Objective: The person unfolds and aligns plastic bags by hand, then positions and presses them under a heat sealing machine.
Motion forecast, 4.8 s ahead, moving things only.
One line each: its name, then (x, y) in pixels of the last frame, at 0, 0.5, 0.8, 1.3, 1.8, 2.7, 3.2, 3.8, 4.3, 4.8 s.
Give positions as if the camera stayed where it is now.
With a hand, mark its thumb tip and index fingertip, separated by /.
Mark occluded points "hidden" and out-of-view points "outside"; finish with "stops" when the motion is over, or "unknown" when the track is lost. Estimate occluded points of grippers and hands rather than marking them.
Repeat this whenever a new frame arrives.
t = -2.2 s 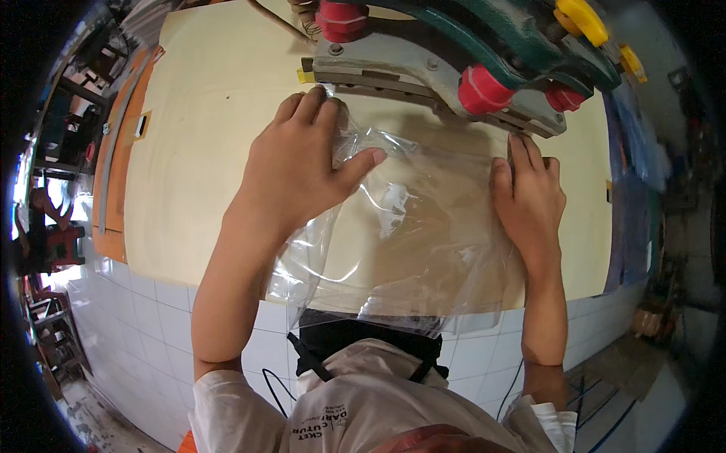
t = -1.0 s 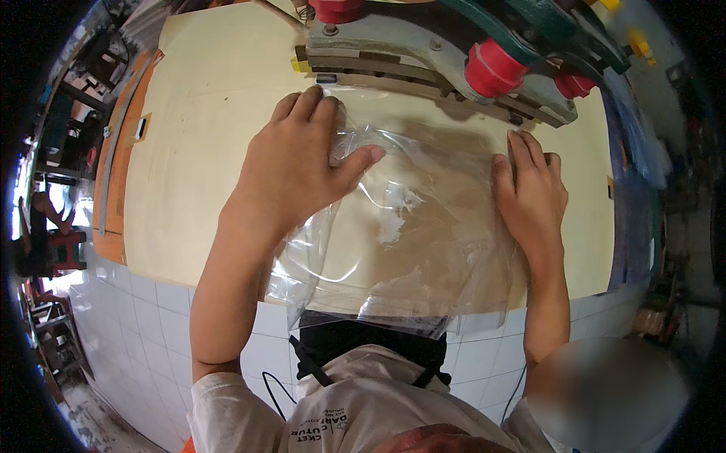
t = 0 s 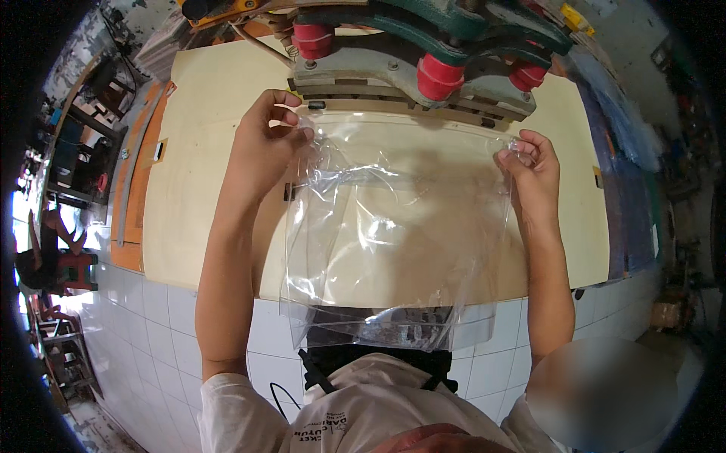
clear plastic bag: (399, 226) (405, 235) (417, 251) (476, 403) (542, 413) (480, 359) (461, 323) (457, 300) (455, 304) (458, 309)
left hand: (303, 130)/(299, 105) (313, 128)/(311, 116) (316, 144)/(318, 138) (522, 368)/(538, 365) (595, 360)/(631, 300) (479, 314)/(494, 294) (336, 293)/(342, 276) (337, 282)/(361, 264) (358, 290)/(359, 273) (348, 301)/(344, 287)
right hand: (504, 149)/(513, 135) (513, 150)/(512, 131) (554, 173)/(539, 157) (534, 362)/(509, 237) (610, 336)/(601, 314) (582, 300)/(568, 279) (627, 254)/(617, 234) (622, 256)/(613, 237) (622, 263)/(614, 246) (615, 266)/(608, 247)

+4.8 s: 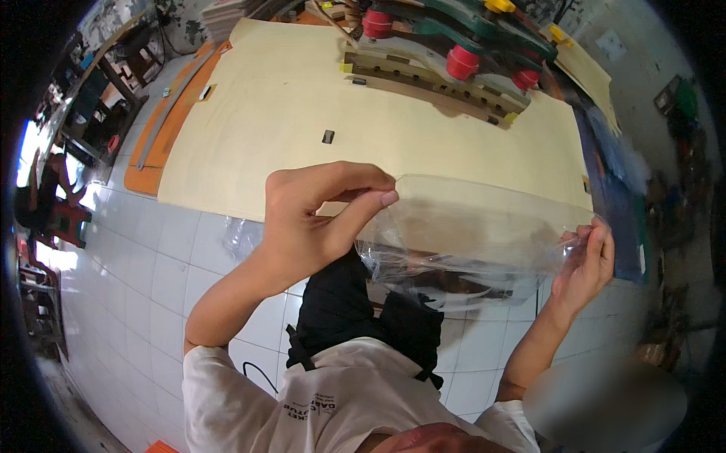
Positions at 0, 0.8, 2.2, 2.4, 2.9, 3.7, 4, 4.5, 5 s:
clear plastic bag: (467, 241) (460, 266) (453, 275) (442, 289) (438, 303) (451, 269) (449, 270) (447, 277) (452, 280)
left hand: (382, 195)/(382, 180) (360, 243)/(360, 230) (357, 251)/(357, 249) (344, 273)/(350, 268) (352, 309)/(369, 289) (355, 229)/(356, 223) (359, 235)/(363, 231) (363, 252)/(363, 238) (370, 252)/(362, 234)
right hand: (601, 231)/(593, 219) (597, 244)/(587, 231) (576, 247)/(568, 238) (574, 250)/(566, 241) (574, 254)/(564, 244) (571, 255)/(564, 246) (572, 254)/(565, 245) stops

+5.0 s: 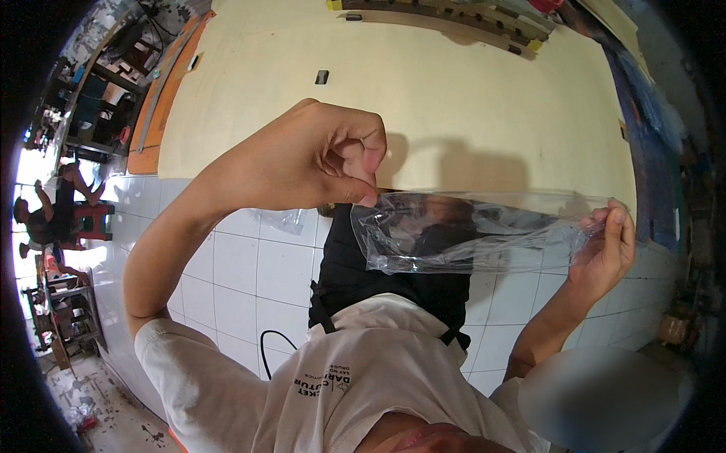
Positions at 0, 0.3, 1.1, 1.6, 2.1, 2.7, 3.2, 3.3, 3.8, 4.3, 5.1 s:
clear plastic bag: (474, 232) (471, 218) (475, 209) (475, 210) (473, 206) (469, 189) (472, 170) (477, 166) (483, 159) (491, 159) (490, 153)
left hand: (371, 200)/(359, 180) (358, 180)/(353, 172) (378, 161)/(383, 149) (383, 163)/(379, 151) (378, 156)/(362, 128) (356, 124)/(343, 89) (311, 68)/(298, 51) (306, 60)/(294, 45) (340, 64)/(361, 96) (380, 58)/(394, 80) (382, 41)/(402, 65)
right hand: (618, 211)/(610, 199) (612, 211)/(604, 201) (617, 215)/(607, 201) (615, 222)/(606, 208) (613, 215)/(604, 203) (614, 208)/(605, 195) (628, 191)/(615, 176) (632, 189)/(619, 173) (640, 188)/(624, 174) (644, 187)/(629, 175) (644, 176)/(630, 167)

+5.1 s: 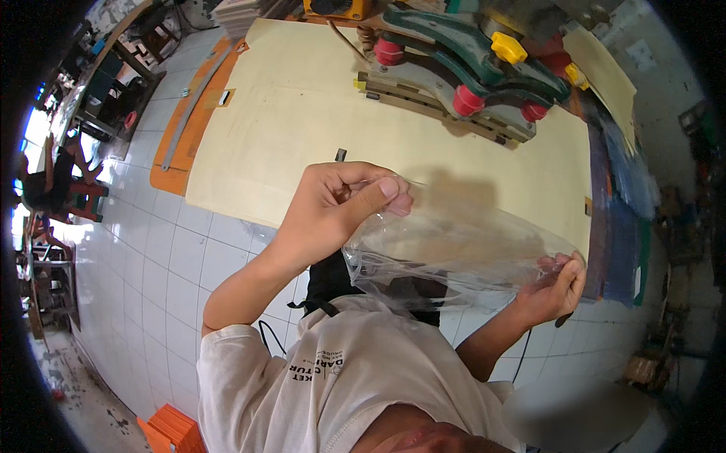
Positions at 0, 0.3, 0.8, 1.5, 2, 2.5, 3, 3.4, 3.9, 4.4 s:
clear plastic bag: (451, 249) (452, 255) (452, 259) (451, 255) (440, 234) (416, 221) (418, 209) (415, 207) stops
left hand: (396, 187)/(405, 196) (390, 200)/(393, 203) (385, 216)/(390, 205) (392, 217)/(400, 201) (376, 147)/(385, 150) (361, 117)/(363, 118) (362, 112)/(363, 110) (365, 111)/(353, 112) (362, 111)/(364, 109) (340, 130)/(363, 117)
right hand: (579, 262)/(571, 251) (581, 266)/(575, 255) (581, 270)/(575, 259) (578, 261)/(571, 252) (561, 222)/(555, 215) (505, 169)/(501, 168) (500, 161)/(502, 160) (504, 165)/(504, 161) (502, 160)/(507, 162) (498, 159)/(509, 163)

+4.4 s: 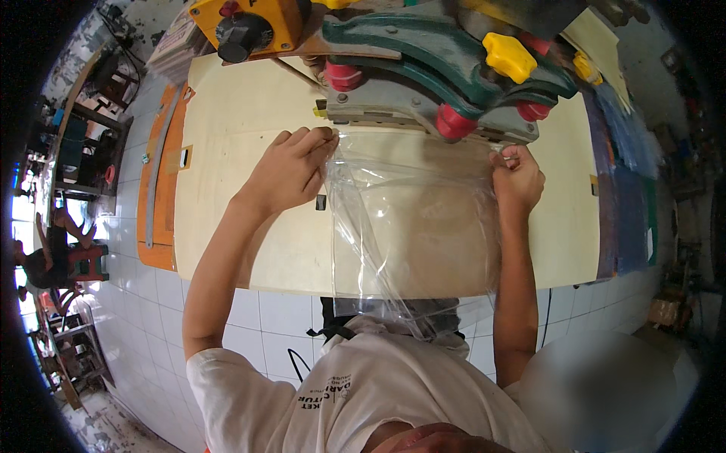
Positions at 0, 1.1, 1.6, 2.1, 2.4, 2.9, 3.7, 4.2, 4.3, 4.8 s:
left hand: (314, 167)/(335, 145) (338, 183)/(340, 163) (354, 189)/(344, 164) (350, 188)/(357, 157) (354, 189)/(364, 156) (349, 188)/(358, 157) stops
right hand: (494, 156)/(506, 158) (497, 161)/(496, 156) (491, 163)/(493, 158) (492, 169)/(493, 151) (495, 173)/(497, 151) (489, 175)/(494, 151) (498, 171)/(494, 150) (494, 168)/(495, 151) (495, 167)/(495, 151) (502, 165)/(498, 148)

